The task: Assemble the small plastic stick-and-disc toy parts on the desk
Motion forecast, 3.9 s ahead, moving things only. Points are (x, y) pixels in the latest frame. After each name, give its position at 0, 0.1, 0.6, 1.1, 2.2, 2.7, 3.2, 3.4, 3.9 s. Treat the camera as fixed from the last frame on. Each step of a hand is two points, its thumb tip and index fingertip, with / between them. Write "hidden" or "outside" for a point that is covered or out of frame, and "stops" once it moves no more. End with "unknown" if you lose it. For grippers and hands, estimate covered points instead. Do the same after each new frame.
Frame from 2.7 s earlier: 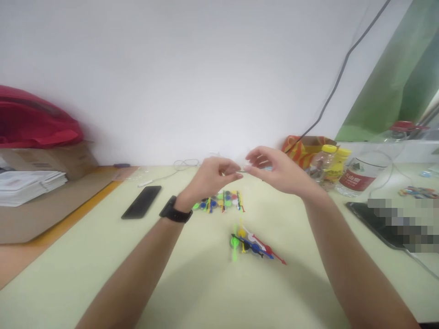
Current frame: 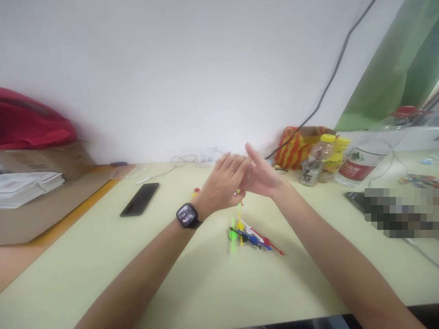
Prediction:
green stick-and-disc toy piece: (233, 235) (233, 235) (233, 235) (233, 236) (239, 167) hidden hidden hidden hidden
yellow stick-and-disc toy piece: (241, 226) (241, 226) (241, 226) (241, 226) (241, 226) (241, 226) (241, 226) (240, 227) (251, 172)
left hand: (242, 187)/(256, 163) (241, 187)/(256, 164) (222, 181)/(225, 150) (213, 182)/(217, 165) (225, 196)/(237, 184) (231, 196)/(241, 189) (222, 193)/(230, 189) stops
right hand: (247, 142)/(225, 173) (246, 142)/(228, 173) (240, 165)/(241, 171) (238, 227)/(233, 226) (253, 163)/(249, 163) (250, 175)/(248, 178) (246, 226)/(238, 227) (243, 230)/(238, 230) (255, 176)/(254, 175)

